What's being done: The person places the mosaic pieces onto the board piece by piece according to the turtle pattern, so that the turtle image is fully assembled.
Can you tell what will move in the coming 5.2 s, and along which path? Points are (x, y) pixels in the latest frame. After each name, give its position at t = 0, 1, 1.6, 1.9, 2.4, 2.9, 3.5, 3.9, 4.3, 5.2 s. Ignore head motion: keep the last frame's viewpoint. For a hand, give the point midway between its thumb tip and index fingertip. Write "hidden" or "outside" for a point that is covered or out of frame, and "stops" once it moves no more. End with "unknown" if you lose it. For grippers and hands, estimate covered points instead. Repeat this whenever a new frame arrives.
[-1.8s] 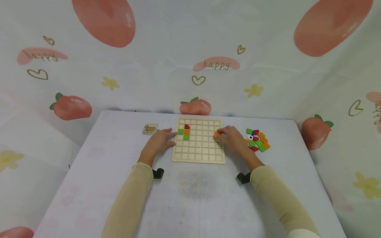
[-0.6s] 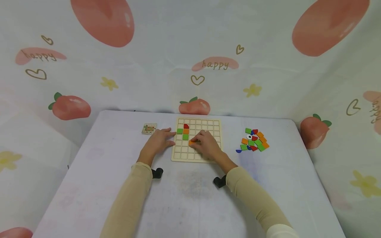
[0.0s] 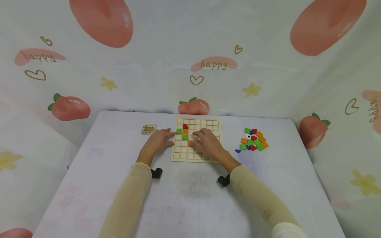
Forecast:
blue semicircle tile: (238, 151) (238, 151) (238, 151) (238, 151) (238, 151) (238, 151) (240, 144) (237, 145) (230, 142) (202, 142)

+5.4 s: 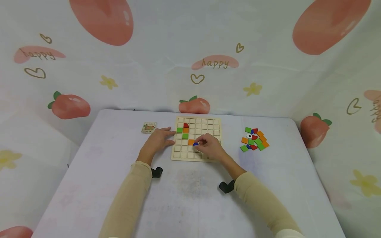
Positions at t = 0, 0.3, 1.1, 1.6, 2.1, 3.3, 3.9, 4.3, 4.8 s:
orange square tile: (245, 140) (245, 140) (245, 140) (245, 140) (245, 140) (245, 140) (244, 141) (243, 140) (234, 133)
right hand: (193, 146) (188, 149) (188, 152) (192, 145) (202, 142) (241, 140) (243, 142) (242, 140) (233, 133)

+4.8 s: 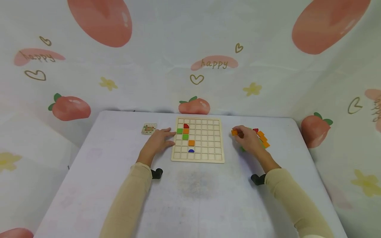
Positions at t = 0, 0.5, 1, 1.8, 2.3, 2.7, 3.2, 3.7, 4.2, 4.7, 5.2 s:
orange square tile: (235, 133) (218, 131) (199, 135) (192, 136) stops
right hand: (233, 133) (215, 132) (196, 136) (188, 137) (189, 136) (192, 134) (202, 134) (217, 136) (236, 141) (243, 147) (243, 149)

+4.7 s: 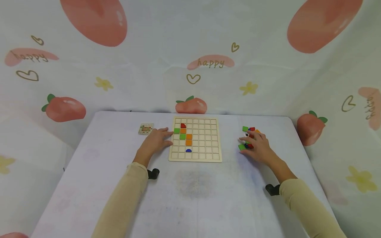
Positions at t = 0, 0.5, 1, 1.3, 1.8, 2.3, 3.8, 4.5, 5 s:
green square tile: (242, 147) (242, 147) (233, 140) (225, 138) (211, 137) (196, 141) stops
right hand: (240, 146) (240, 148) (232, 141) (223, 139) (208, 139) (192, 142) (204, 134) (232, 128) (245, 134)

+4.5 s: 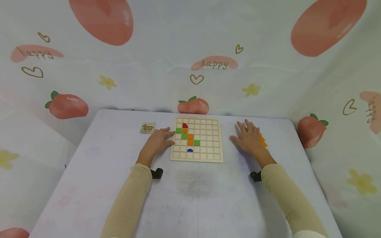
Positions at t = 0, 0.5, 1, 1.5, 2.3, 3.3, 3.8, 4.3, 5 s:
white round eye tile: hidden hidden (248, 136) (241, 132) (229, 127) (197, 121) (186, 121) (180, 122) (178, 125)
right hand: (234, 129) (246, 135) (247, 136) (246, 135) (228, 127) (194, 122) (182, 122) (176, 123) (178, 124)

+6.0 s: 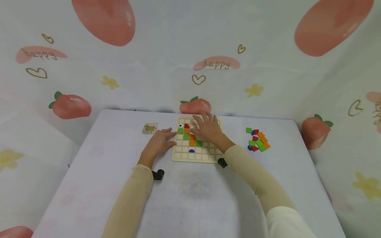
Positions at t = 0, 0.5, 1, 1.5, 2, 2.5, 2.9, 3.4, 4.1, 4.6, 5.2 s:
green square tile: (249, 130) (249, 130) (249, 130) (249, 130) (249, 131) (248, 131) (241, 130) (222, 133) (205, 142) stops
right hand: (190, 123) (206, 126) (225, 126) (245, 129) (249, 131) (249, 132) (241, 130) (220, 134) (203, 144) (203, 145) (211, 130)

